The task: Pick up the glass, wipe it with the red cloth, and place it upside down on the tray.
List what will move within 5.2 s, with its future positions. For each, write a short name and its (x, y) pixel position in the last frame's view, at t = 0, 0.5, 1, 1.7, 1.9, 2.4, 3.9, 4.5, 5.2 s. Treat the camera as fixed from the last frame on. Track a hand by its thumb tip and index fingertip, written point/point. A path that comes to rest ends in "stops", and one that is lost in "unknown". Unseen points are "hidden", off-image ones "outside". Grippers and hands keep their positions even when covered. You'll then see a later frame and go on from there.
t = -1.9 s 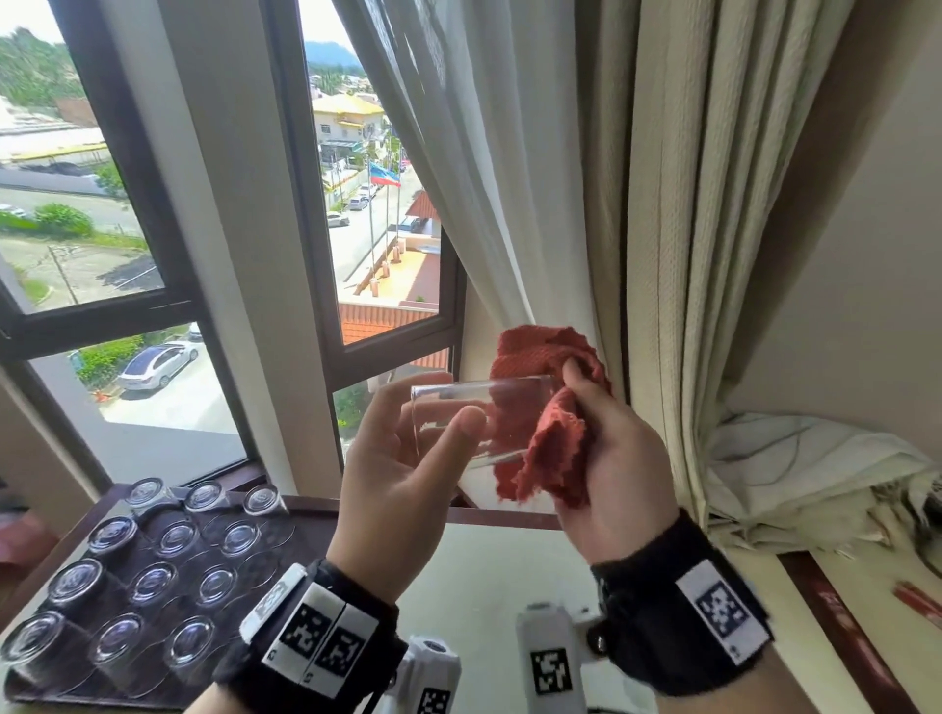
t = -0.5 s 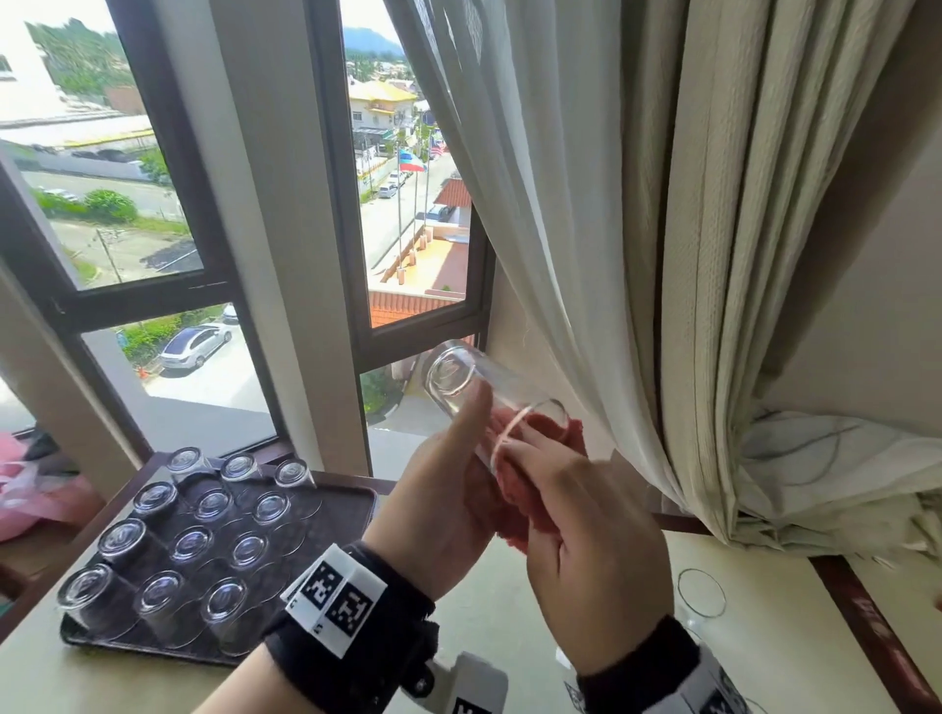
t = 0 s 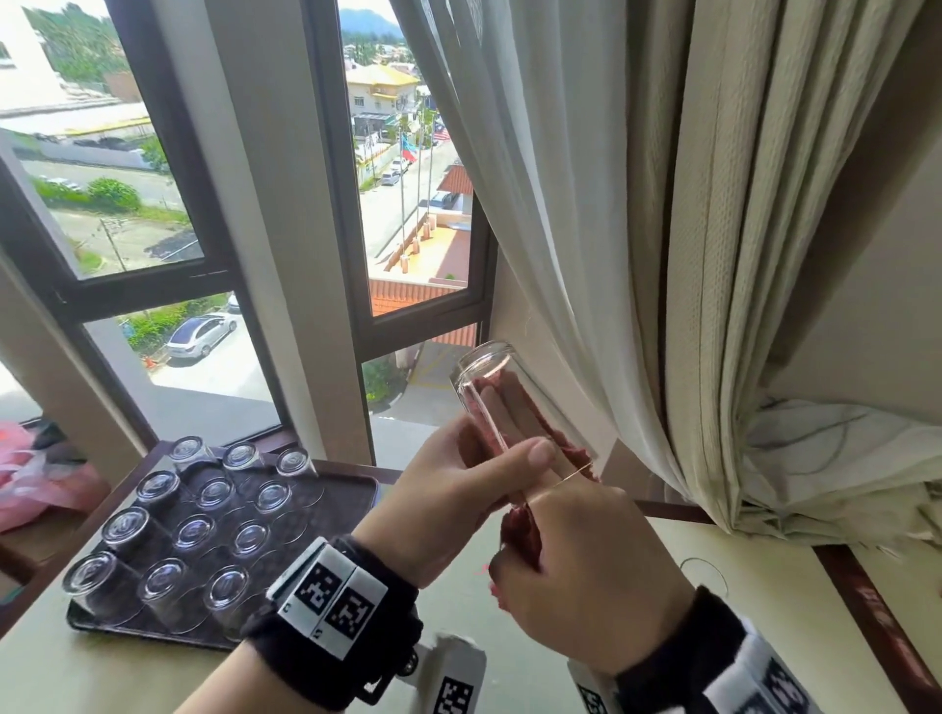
clear drinking glass: (518, 417) (517, 412) (506, 412) (471, 408) (483, 415) (497, 423) (494, 427) (498, 425) (504, 434)
red cloth: (521, 515) (510, 541) (539, 509) (516, 501) (506, 497) (491, 543) (542, 531) (517, 535) (530, 544)
left hand: (555, 445)/(557, 436) (545, 432)/(528, 409) (535, 429)/(525, 416) (503, 450)/(509, 394) (461, 379)/(498, 394) (456, 386)/(492, 396) (452, 377)/(479, 380) (458, 384)/(483, 384) (491, 420)/(491, 398)
right hand: (487, 537)/(480, 482) (505, 539)/(463, 449) (522, 530)/(474, 431) (516, 414)/(471, 406) (499, 421)/(501, 419) (442, 514)/(448, 442) (505, 522)/(469, 429) (499, 449)/(479, 416) (471, 511)/(479, 450)

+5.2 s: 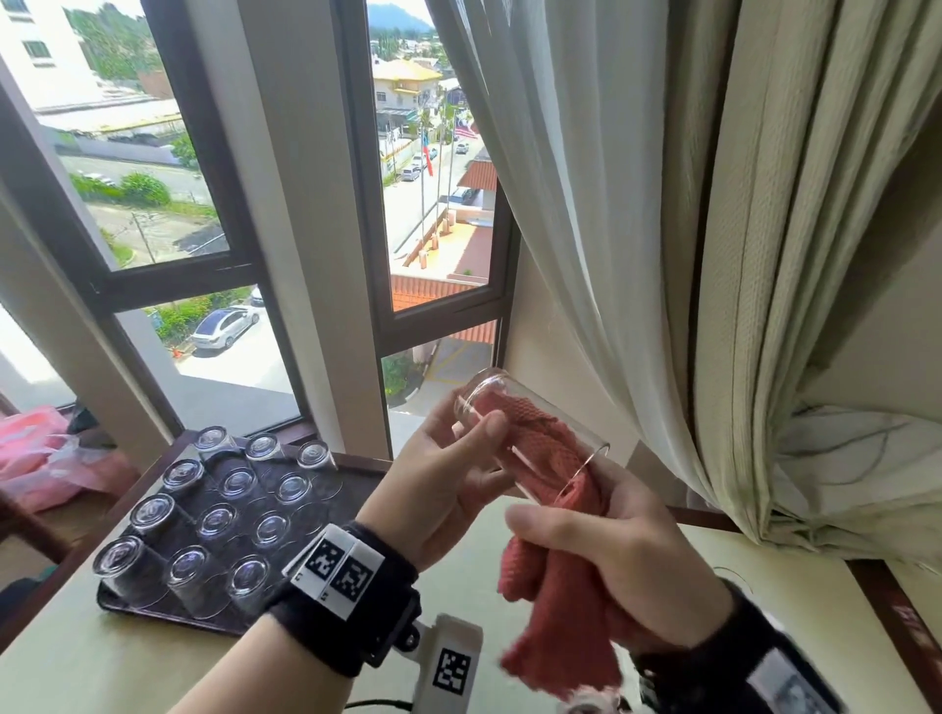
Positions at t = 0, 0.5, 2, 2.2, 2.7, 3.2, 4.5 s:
clear drinking glass: (530, 436) (514, 451) (399, 493) (345, 495) (265, 474) (356, 477) (356, 477)
red cloth: (559, 552) (514, 554) (418, 598) (392, 578) (386, 601) (437, 629) outside
left hand: (518, 421)/(517, 398) (487, 370)/(518, 369) (397, 453)/(403, 437) (318, 491)/(333, 440) (288, 462)/(270, 429) (374, 475)/(364, 448) (490, 476)/(466, 465)
right hand: (499, 516)/(507, 452) (480, 547)/(458, 433) (390, 602)/(361, 483) (359, 530)/(353, 501) (357, 563)/(384, 570) (432, 646)/(422, 614) (612, 684)/(617, 673)

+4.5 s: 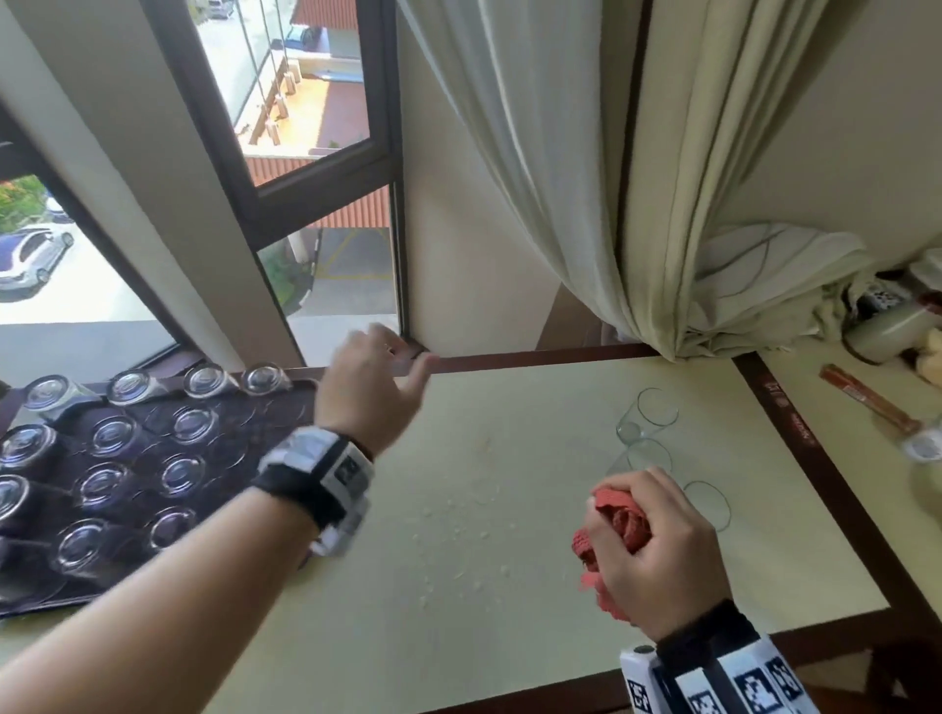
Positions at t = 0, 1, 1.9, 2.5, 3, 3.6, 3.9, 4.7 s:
clear drinking glass: (642, 461) (632, 461) (450, 418) (375, 391) (371, 380) (356, 318) (386, 358) (385, 352)
red cloth: (609, 542) (791, 591) (505, 414) (387, 309) (375, 309) (418, 398) (414, 258) (458, 361)
left hand: (430, 356)/(399, 350) (662, 475)/(616, 438) (430, 409)/(407, 348) (284, 306)/(388, 301) (320, 224)/(431, 253) (253, 228)/(398, 270) (259, 258)/(428, 265) (256, 231)/(413, 266)
right hand: (597, 516)/(596, 505) (769, 518)/(772, 535) (511, 392)/(501, 352) (415, 369)/(379, 280) (426, 405)/(386, 309) (451, 455)/(417, 412) (444, 344)/(421, 234) (465, 367)/(442, 287)

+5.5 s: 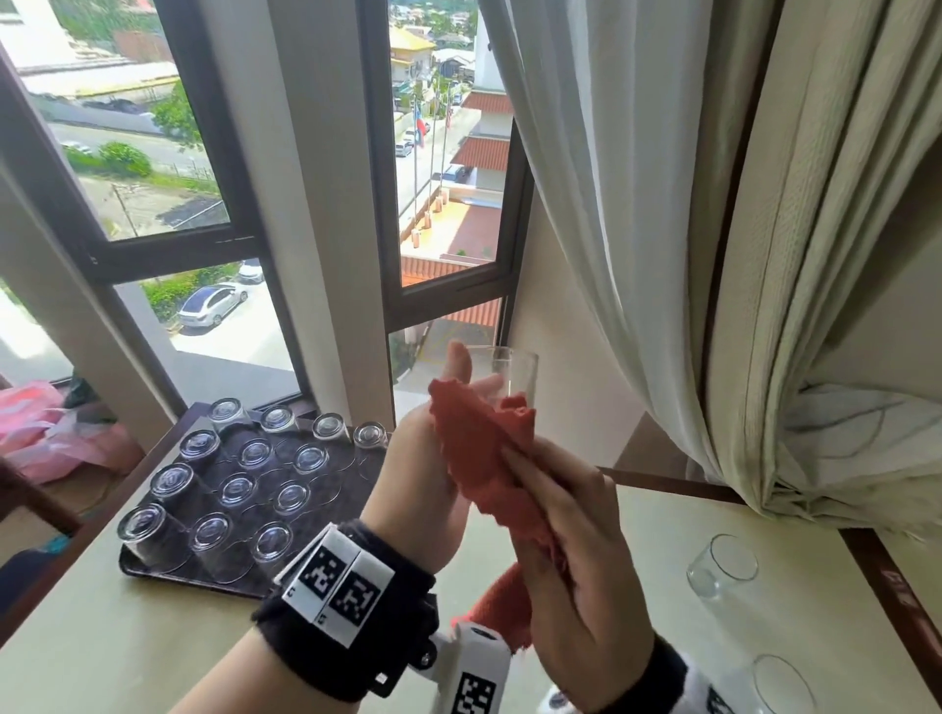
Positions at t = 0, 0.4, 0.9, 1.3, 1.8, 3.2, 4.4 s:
red cloth: (492, 468) (493, 462) (503, 461) (521, 426) (513, 459) (515, 435) (513, 329)
left hand: (474, 348)/(511, 381) (443, 352)/(526, 376) (442, 344)/(525, 374) (450, 334)/(535, 375) (455, 341)/(508, 388) (447, 311)/(519, 361) (452, 313)/(521, 342)
right hand: (520, 509)/(516, 445) (521, 504)/(523, 433) (527, 504)/(528, 436) (545, 478)/(542, 411) (539, 496)/(533, 429) (541, 485)/(535, 418) (544, 396)/(538, 332)

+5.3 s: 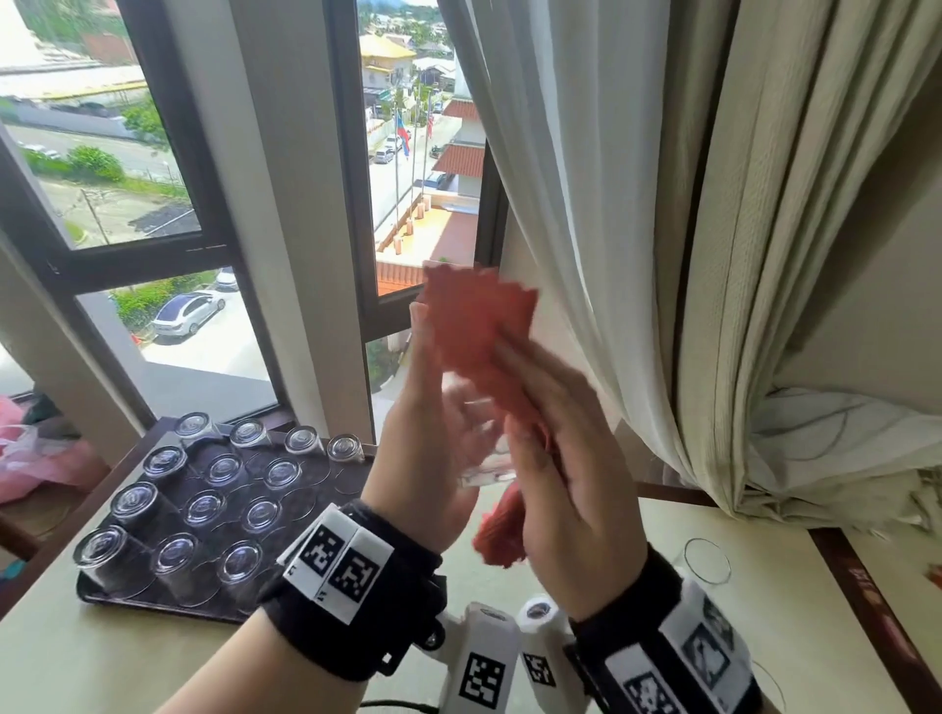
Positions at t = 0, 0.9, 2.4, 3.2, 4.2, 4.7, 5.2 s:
clear drinking glass: (477, 418) (476, 417) (586, 409) (561, 410) (613, 443) (539, 427) (525, 413)
red cloth: (483, 346) (492, 372) (633, 460) (615, 468) (645, 530) (641, 473) (597, 651)
left hand: (433, 320)/(506, 354) (455, 351)/(503, 368) (643, 429)/(581, 348) (591, 438)/(515, 381) (643, 465)/(560, 438) (559, 416)/(551, 422) (518, 396)/(548, 409)
right hand: (520, 419)/(507, 355) (523, 438)/(511, 370) (688, 414)/(632, 392) (670, 412)/(648, 383) (682, 433)/(622, 428) (640, 449)/(633, 426) (548, 512)/(506, 466)

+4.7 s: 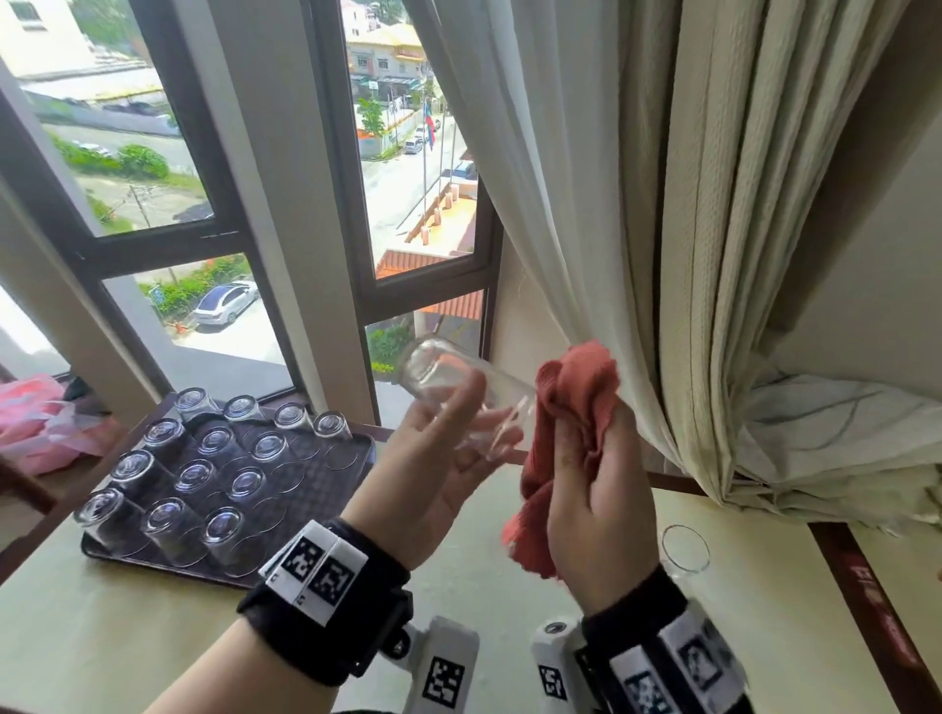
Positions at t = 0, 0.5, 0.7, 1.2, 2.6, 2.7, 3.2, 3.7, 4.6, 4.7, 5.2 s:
clear drinking glass: (468, 395) (444, 378) (454, 391) (446, 387) (397, 358) (391, 360) (433, 372) (432, 386) (419, 384) (417, 381) (429, 379)
red cloth: (562, 442) (488, 610) (460, 509) (458, 514) (427, 492) (432, 497) (416, 516) (445, 580) (422, 549) (471, 513) (440, 480)
left hand: (479, 382)/(489, 392) (425, 358)/(478, 377) (447, 408)/(484, 412) (454, 404)/(474, 402) (409, 369)/(437, 350) (395, 351)/(434, 353) (385, 344)/(441, 357) (406, 352)/(434, 367) (377, 354)/(426, 353) (375, 358)/(424, 340) (397, 343)/(428, 360)
right hand: (564, 417)/(557, 394) (455, 474)/(423, 430) (426, 506)/(398, 382) (439, 515)/(386, 384) (420, 346)/(396, 343) (413, 361)/(389, 349) (351, 448)/(360, 338) (403, 494)/(355, 361) (367, 481)/(370, 334) (386, 440)/(372, 360) (425, 390)/(454, 391)

